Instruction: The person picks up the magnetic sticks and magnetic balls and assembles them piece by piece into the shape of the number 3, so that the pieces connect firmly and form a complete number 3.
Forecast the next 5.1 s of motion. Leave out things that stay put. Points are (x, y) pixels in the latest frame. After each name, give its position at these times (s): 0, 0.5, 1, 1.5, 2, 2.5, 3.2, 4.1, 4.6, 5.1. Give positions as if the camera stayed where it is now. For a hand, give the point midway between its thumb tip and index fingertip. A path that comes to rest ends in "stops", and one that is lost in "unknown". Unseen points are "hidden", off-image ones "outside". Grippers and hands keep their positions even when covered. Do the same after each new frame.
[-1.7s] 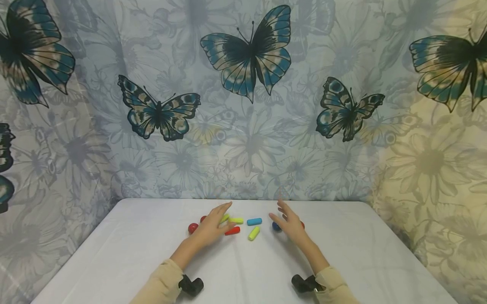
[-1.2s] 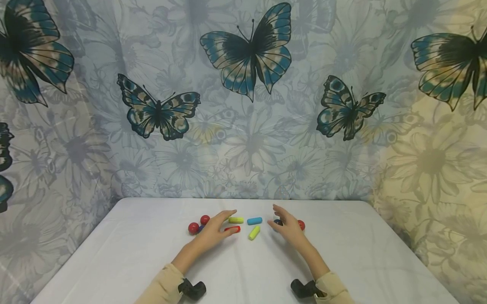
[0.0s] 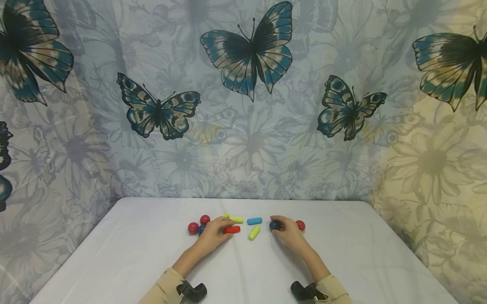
red magnetic stick: (232, 230) (232, 230) (234, 230) (240, 235) (247, 240) (248, 244) stops
dark blue magnetic ball: (275, 225) (274, 226) (275, 226) (275, 225) (275, 225) (275, 225) (274, 227) (270, 233) (267, 239) (265, 241)
left hand: (240, 230) (239, 230) (241, 231) (248, 237) (255, 242) (256, 246) stops
right hand: (279, 226) (279, 226) (279, 227) (279, 227) (279, 227) (280, 227) (279, 228) (274, 235) (270, 240) (268, 242)

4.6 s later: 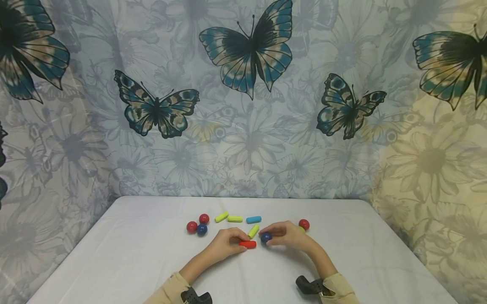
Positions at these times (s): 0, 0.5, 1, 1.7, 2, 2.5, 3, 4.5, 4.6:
left hand: (256, 246) (255, 246) (256, 246) (255, 245) (255, 245) (255, 244) (253, 240) (218, 212) (216, 212)

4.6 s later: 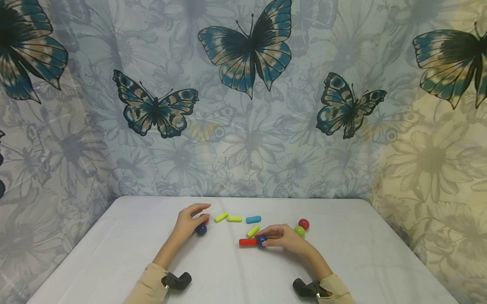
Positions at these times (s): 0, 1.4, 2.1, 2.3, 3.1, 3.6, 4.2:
red magnetic ball: (204, 218) (204, 219) (203, 217) (204, 215) (216, 218) (223, 224) (229, 232)
left hand: (216, 211) (211, 216) (211, 214) (213, 213) (225, 216) (232, 222) (238, 231)

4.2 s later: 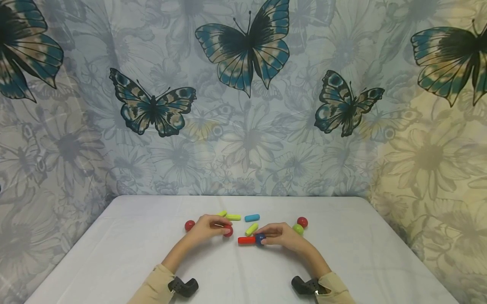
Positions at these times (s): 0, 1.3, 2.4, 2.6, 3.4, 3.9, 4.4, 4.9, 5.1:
red magnetic ball: (228, 231) (232, 240) stops
left hand: (237, 229) (242, 238) (251, 240) stops
right hand: (265, 238) (265, 238) (265, 238) (265, 238) (264, 230) (265, 226) (259, 227) (257, 227) (255, 227)

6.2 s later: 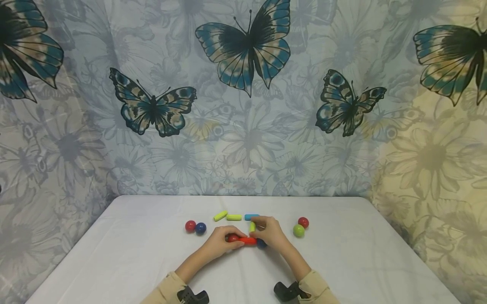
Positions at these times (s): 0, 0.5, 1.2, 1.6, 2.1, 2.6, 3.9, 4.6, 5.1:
right hand: (256, 228) (261, 224) (267, 225) (267, 226) (267, 225) (267, 222) (268, 215) (285, 210) (296, 217)

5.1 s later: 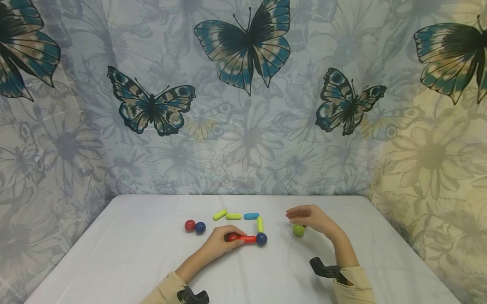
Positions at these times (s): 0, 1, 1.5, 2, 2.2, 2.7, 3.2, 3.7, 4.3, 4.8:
lime green magnetic ball: (298, 230) (295, 230) (287, 228) (280, 220) (277, 214) (270, 212) (266, 212) (264, 213) (263, 217) (263, 217)
right hand: (296, 216) (296, 229) (290, 228) (285, 219) (283, 213) (276, 211) (272, 210) (270, 212) stops

